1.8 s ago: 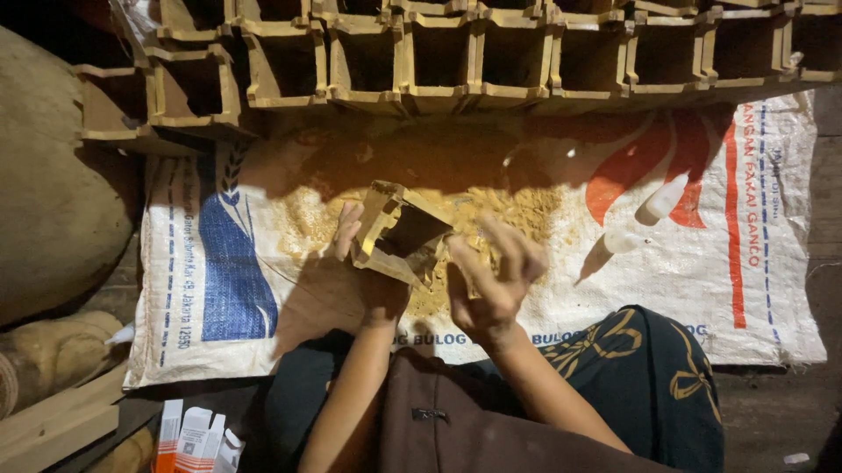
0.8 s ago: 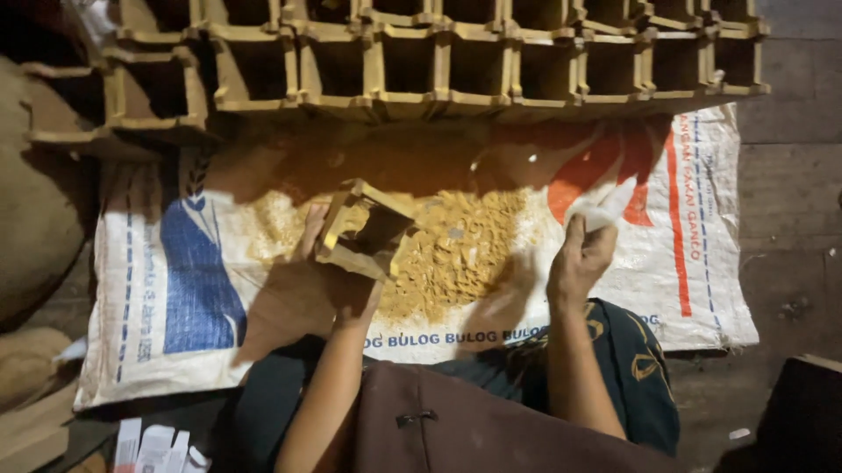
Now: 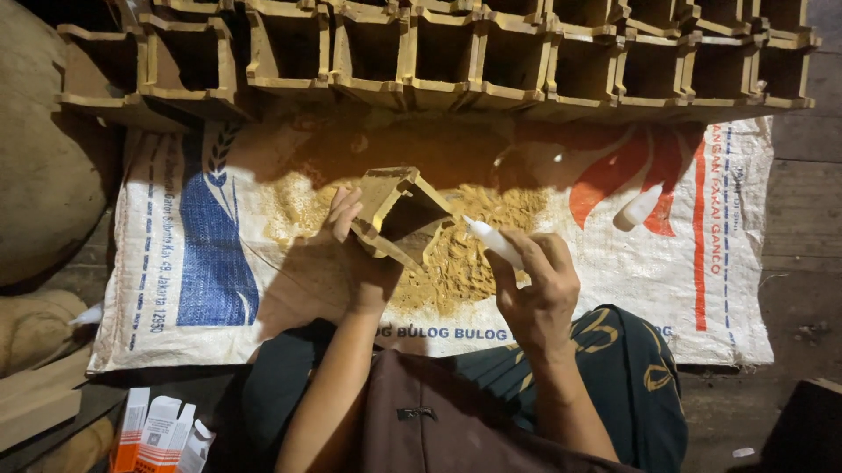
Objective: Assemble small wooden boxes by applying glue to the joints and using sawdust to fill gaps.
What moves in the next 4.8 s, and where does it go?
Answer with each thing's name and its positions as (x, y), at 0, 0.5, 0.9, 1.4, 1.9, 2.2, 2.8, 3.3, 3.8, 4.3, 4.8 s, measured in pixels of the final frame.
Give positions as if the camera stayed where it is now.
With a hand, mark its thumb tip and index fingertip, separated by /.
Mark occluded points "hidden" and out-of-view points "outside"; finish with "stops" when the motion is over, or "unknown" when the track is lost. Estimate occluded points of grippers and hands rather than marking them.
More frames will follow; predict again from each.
small wooden box: (401, 217) (406, 218) (406, 219) (407, 219) (392, 208) (393, 208) (408, 211) (471, 93) outside outside outside
small white glue bottle: (495, 242) (492, 242) (492, 243) (491, 243) (577, 210) (583, 233) stops
left hand: (423, 229)/(363, 207) (419, 226)/(366, 208) (419, 227)/(368, 209) (418, 228)/(369, 208) (400, 228)/(365, 207) (365, 226)/(367, 211) (423, 228)/(397, 196) (374, 221)/(309, 183) (355, 203)/(310, 185) (353, 203)/(314, 183) (352, 201)/(329, 184)
right hand: (493, 248)/(502, 229) (490, 250)/(498, 233) (489, 250)/(496, 234) (490, 249)/(497, 235) (559, 224)/(578, 210) (572, 230)/(610, 225) (455, 239)/(417, 219) (447, 132)/(446, 133) outside outside outside

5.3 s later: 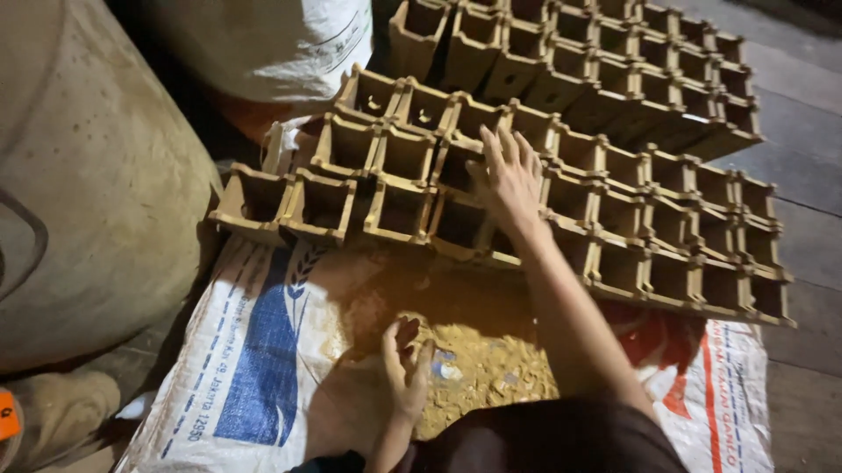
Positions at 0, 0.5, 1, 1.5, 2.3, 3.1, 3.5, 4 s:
small wooden box: (400, 213) (400, 213) (400, 213) (400, 213) (398, 217) (506, 463) outside (488, 441)
left hand: (428, 342)/(408, 318) (427, 341)/(411, 320) (428, 342)/(415, 322) (429, 341)/(418, 321) (421, 332)/(405, 317) (404, 430)/(420, 388) outside/(518, 464) (461, 451)/(455, 439)
right hand: (471, 167)/(485, 130) (548, 163)/(538, 147) (503, 166)/(512, 127) (529, 165)/(512, 133) (416, 245)/(412, 245) outside/(516, 466) outside (552, 394)/(557, 370)

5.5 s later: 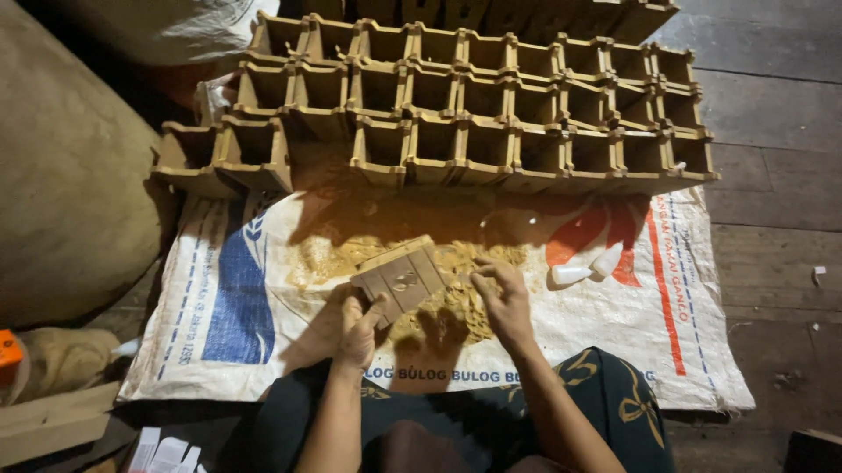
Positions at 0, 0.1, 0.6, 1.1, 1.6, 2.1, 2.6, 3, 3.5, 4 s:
small wooden box: (400, 279) (406, 285) (441, 292) (422, 307) (417, 299) (401, 273) (404, 286) (353, 253) (304, 177) (323, 142)
left hand: (384, 296)/(379, 290) (410, 295)/(403, 288) (400, 313)/(399, 313) (390, 301)/(385, 313) (399, 308)/(389, 311) (416, 314)/(405, 313) (419, 311)/(414, 320) (362, 285)/(373, 276) (308, 208)/(322, 194) (323, 168)/(332, 159)
right hand: (470, 276)/(473, 276) (477, 275)/(477, 277) (478, 279)/(479, 285) (473, 273)/(473, 280) (472, 280)/(472, 276) (493, 269)/(491, 268) (494, 274)/(492, 273) (490, 282)/(489, 283) (487, 280)/(483, 281) (481, 281)/(476, 282)

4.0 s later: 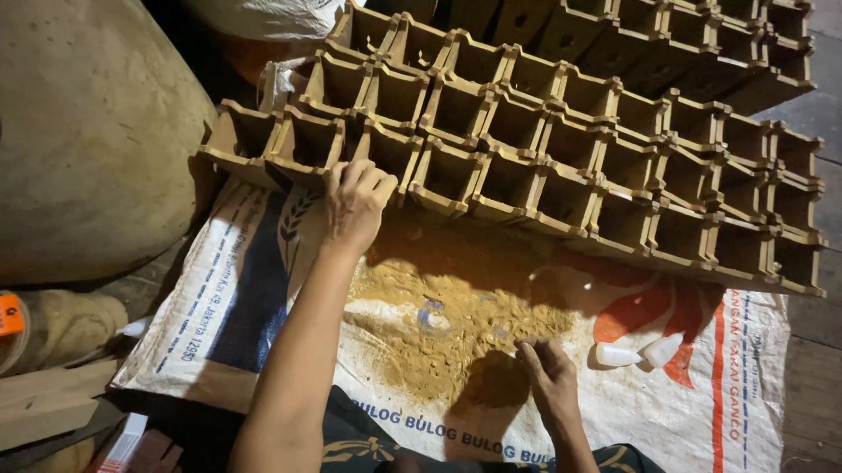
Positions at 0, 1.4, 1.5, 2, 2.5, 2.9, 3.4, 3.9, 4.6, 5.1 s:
small wooden box: (309, 146) (309, 146) (309, 146) (309, 146) (308, 152) (288, 177) (377, 318) (372, 297) (399, 306) (430, 324)
left hand: (381, 188)/(393, 181) (426, 203)/(429, 158) (420, 199)/(428, 159) (282, 168)/(278, 143) (298, 185)/(311, 181) (274, 209)/(286, 207) (370, 339)/(360, 347) (361, 302)/(350, 314) (388, 304)/(381, 302) (408, 321)/(402, 313)
right hand: (522, 348)/(516, 346) (504, 350)/(500, 354) (500, 349)/(498, 356) (502, 353)/(497, 357) (499, 355)/(502, 362) (504, 356)/(507, 363) (498, 360)/(502, 358) (505, 343)/(507, 342) (475, 343)/(490, 321) (502, 329)/(501, 328)

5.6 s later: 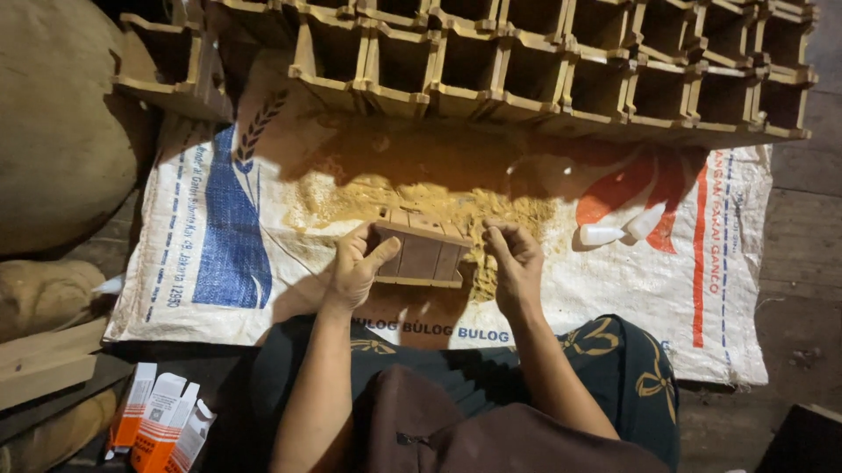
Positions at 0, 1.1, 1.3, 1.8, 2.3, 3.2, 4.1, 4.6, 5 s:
left hand: (396, 241)/(399, 234) (412, 235)/(410, 237) (409, 240)/(406, 243) (410, 229)/(411, 233) (415, 234)/(416, 236) (417, 235)/(419, 242) (442, 276)/(422, 246) (446, 273)/(430, 244) (439, 265)/(421, 237)
right hand: (490, 229)/(487, 227) (461, 256)/(476, 226) (467, 246)/(476, 227) (478, 242)/(481, 233) (466, 244)/(470, 240) (478, 231)/(483, 221) (459, 246)/(466, 241) (459, 245)/(470, 233) (495, 234)/(496, 234)

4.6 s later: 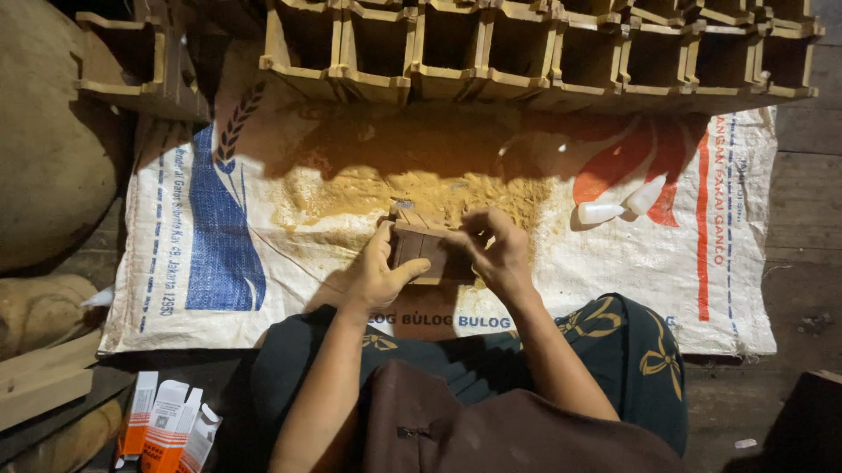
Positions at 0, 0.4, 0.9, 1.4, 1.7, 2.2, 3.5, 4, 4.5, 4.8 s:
small wooden box: (429, 247) (430, 241) (429, 245) (420, 239) (395, 224) (429, 243) (437, 244) (428, 242) (404, 222) (399, 217)
left hand: (440, 263)/(423, 234) (432, 255)/(412, 228) (441, 264)/(418, 237) (425, 249)/(402, 214) (388, 237)/(369, 216) (426, 267)/(409, 239) (436, 287)/(409, 248) (436, 287)/(418, 239) (423, 256)/(388, 215) (391, 256)/(360, 219)
right hand: (452, 234)/(464, 220) (490, 219)/(491, 219) (449, 233)/(457, 232) (496, 207)/(498, 200) (468, 229)/(470, 219) (450, 231)/(456, 230) (500, 236)/(501, 241) (433, 217)/(446, 211) (521, 221)/(522, 219) (482, 243)/(489, 231)

